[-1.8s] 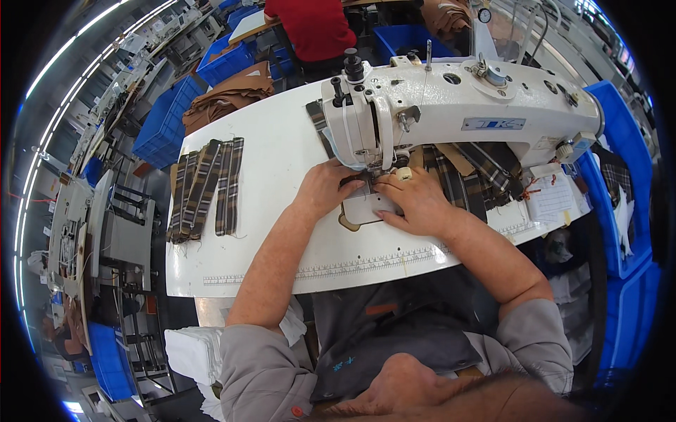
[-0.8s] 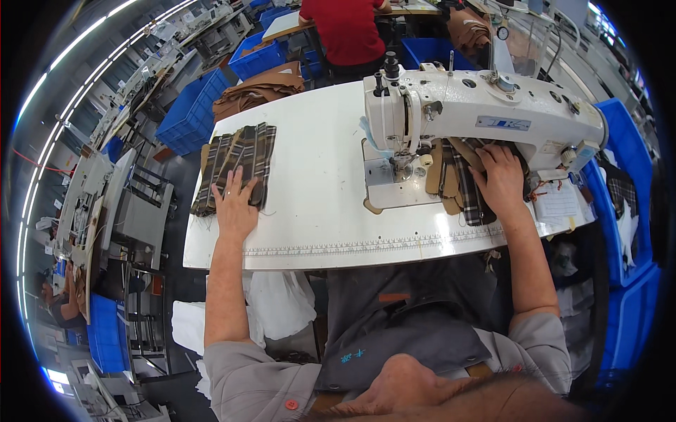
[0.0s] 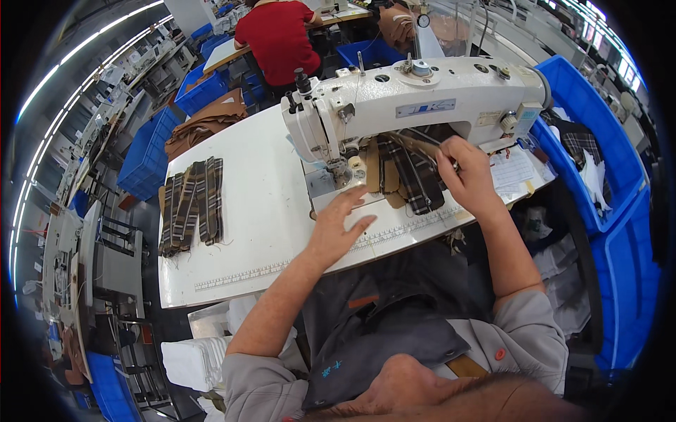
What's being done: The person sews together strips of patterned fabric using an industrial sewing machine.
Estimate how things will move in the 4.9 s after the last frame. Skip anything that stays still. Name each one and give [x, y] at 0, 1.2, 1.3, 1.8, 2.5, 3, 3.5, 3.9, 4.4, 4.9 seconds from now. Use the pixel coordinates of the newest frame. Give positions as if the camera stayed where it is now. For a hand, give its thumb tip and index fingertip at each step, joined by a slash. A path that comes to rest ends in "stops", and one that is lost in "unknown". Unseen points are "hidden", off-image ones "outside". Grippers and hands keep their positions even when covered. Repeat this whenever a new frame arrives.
brown plaid fabric strip: [425, 145] [345, 251] [343, 249] [343, 244] [337, 209] [326, 181] [318, 174] [291, 152] [343, 247] [346, 248]
left hand: [374, 220]/[368, 192] [328, 222]/[337, 206] [339, 220]/[337, 200] [346, 216]/[334, 187] [348, 227]/[333, 185] [344, 214]/[335, 189] [330, 192]/[330, 181] [318, 183]/[324, 173] [327, 193]/[325, 192] [340, 209]/[331, 187]
right hand: [439, 165]/[444, 168] [348, 214]/[347, 196] [351, 213]/[349, 194] [351, 209]/[348, 188] [348, 212]/[347, 187] [350, 211]/[347, 187] [346, 208]/[344, 187] [347, 203]/[346, 187] [352, 206]/[348, 193] [350, 206]/[344, 188]

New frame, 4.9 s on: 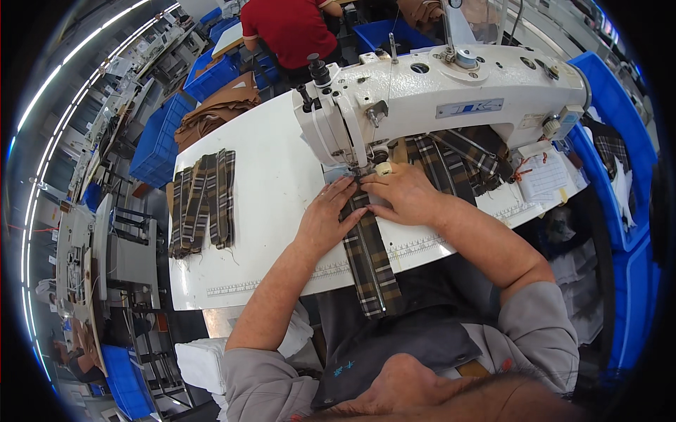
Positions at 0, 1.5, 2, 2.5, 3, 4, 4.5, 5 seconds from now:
brown plaid fabric strip: [368, 253] [347, 183] [330, 167] [308, 141] [219, 191] [221, 198] stops
brown plaid fabric strip: hidden hidden hidden hidden hidden [413, 236] [369, 264] [370, 255]
left hand: [362, 211]/[352, 185] [366, 222]/[354, 187] [351, 192]/[353, 178] [337, 182]/[341, 176] [222, 221]/[225, 214] [405, 244]/[395, 208] [380, 243]/[356, 199] [383, 231]/[352, 183]
right hand: [373, 208]/[367, 187] [372, 212]/[368, 186] [371, 209]/[367, 186] [399, 168]/[406, 155] [445, 146]/[450, 113] [417, 237]/[427, 244] [373, 221]/[376, 209] [372, 213]/[366, 188]

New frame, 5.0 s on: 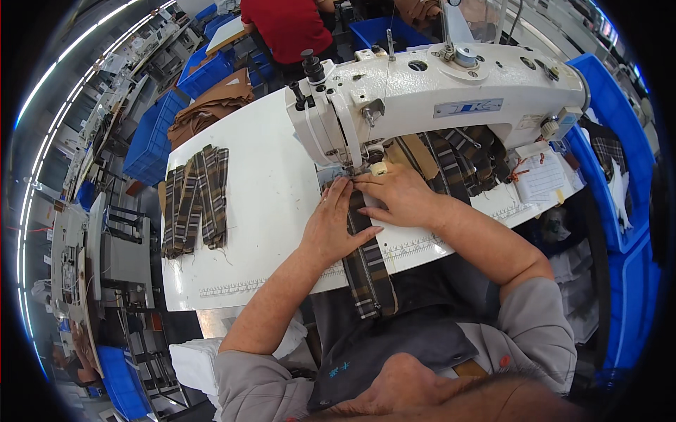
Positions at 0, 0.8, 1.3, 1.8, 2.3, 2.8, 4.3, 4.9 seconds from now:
brown plaid fabric strip: [364, 255] [360, 225] [349, 197] [331, 172] [309, 145] [339, 256] [353, 217] [341, 184]
left hand: [377, 231]/[346, 182] [373, 228]/[347, 183] [369, 223]/[347, 186] [361, 209]/[346, 181] [335, 182]/[341, 168] [338, 192]/[338, 184] [355, 209]/[348, 184] [354, 209]/[348, 184]

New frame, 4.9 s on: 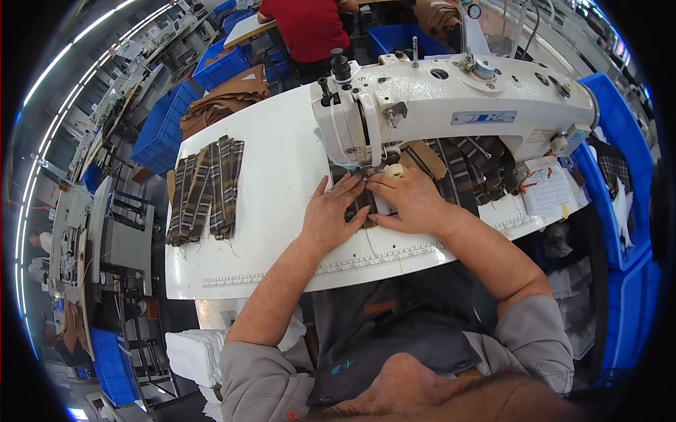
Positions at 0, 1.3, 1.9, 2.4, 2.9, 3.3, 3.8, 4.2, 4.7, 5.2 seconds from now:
brown plaid fabric strip: [353, 185] [291, 138] [215, 192] stops
brown plaid fabric strip: hidden [420, 154] [402, 291] [366, 260] [368, 252] [368, 252] [363, 219] [358, 195] [345, 173] [334, 163]
left hand: [364, 210]/[359, 185] [297, 180]/[300, 179] [386, 259]/[364, 204] [342, 215]/[365, 193] [337, 209]/[360, 184] [346, 220]/[362, 198] [370, 228]/[364, 199] [368, 223]/[363, 200] [360, 204]/[357, 188] [347, 177]/[346, 169]
right hand: [375, 218]/[373, 187] [421, 179]/[421, 172] [423, 296]/[429, 299] [387, 230]/[384, 218] [376, 214]/[374, 190] [373, 219]/[373, 189] [375, 217]/[372, 188] [375, 217]/[372, 189] [375, 214]/[372, 188] [375, 210]/[375, 190]

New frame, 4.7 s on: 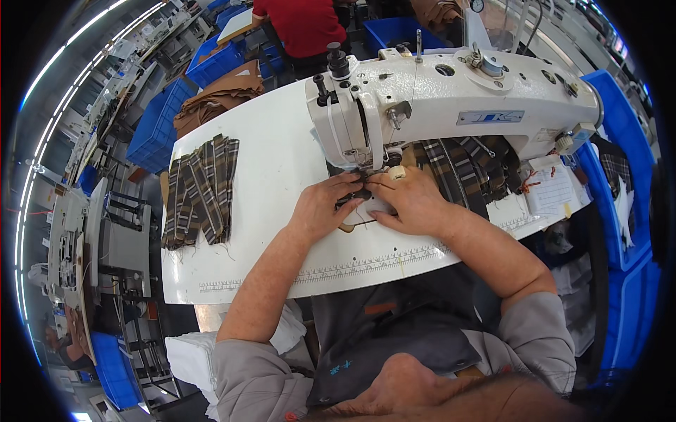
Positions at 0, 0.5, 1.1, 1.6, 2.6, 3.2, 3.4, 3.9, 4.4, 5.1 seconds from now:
brown plaid fabric strip: [343, 172] [332, 162] [371, 259] [373, 260] [361, 209] [347, 177] [338, 170] [322, 134] [228, 154] [219, 184]
left hand: [359, 205]/[356, 188] [345, 177]/[345, 168] [355, 206]/[351, 191] [366, 212]/[359, 185] [361, 215]/[359, 185] [361, 211]/[359, 185] [360, 205]/[357, 180] [349, 174]/[355, 164] [236, 197]/[240, 191] [234, 228]/[238, 210]
right hand: [375, 215]/[372, 188] [375, 211]/[375, 190] [377, 213]/[373, 194] [380, 211]/[373, 188] [377, 216]/[373, 187] [377, 215]/[373, 187] [377, 214]/[374, 186] [379, 209]/[375, 186] [380, 205]/[375, 185] [387, 200]/[389, 185]

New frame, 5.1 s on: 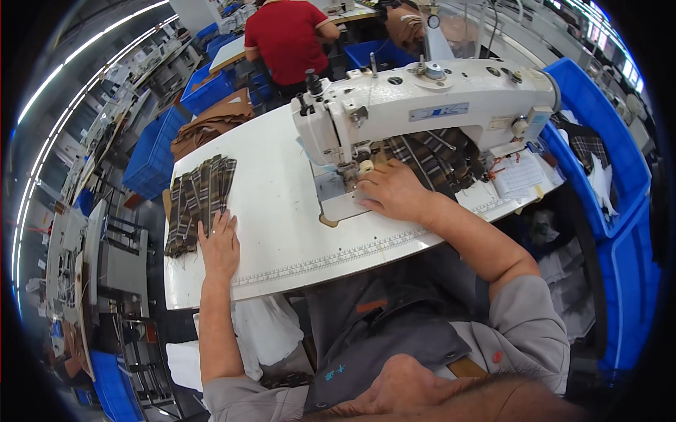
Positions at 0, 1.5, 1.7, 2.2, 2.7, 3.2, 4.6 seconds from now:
brown plaid fabric strip: hidden [357, 257] [358, 253] [357, 249] [349, 218] [344, 197] [338, 253]
left hand: [232, 235]/[235, 219] [353, 240]/[342, 199] [355, 230]/[336, 189] [355, 225]/[335, 186] [355, 227]/[340, 187] [353, 220]/[341, 190] [334, 199]/[331, 193]
right hand: [367, 198]/[367, 185] [365, 227]/[357, 201] [360, 220]/[352, 193] [360, 215]/[353, 189] stops

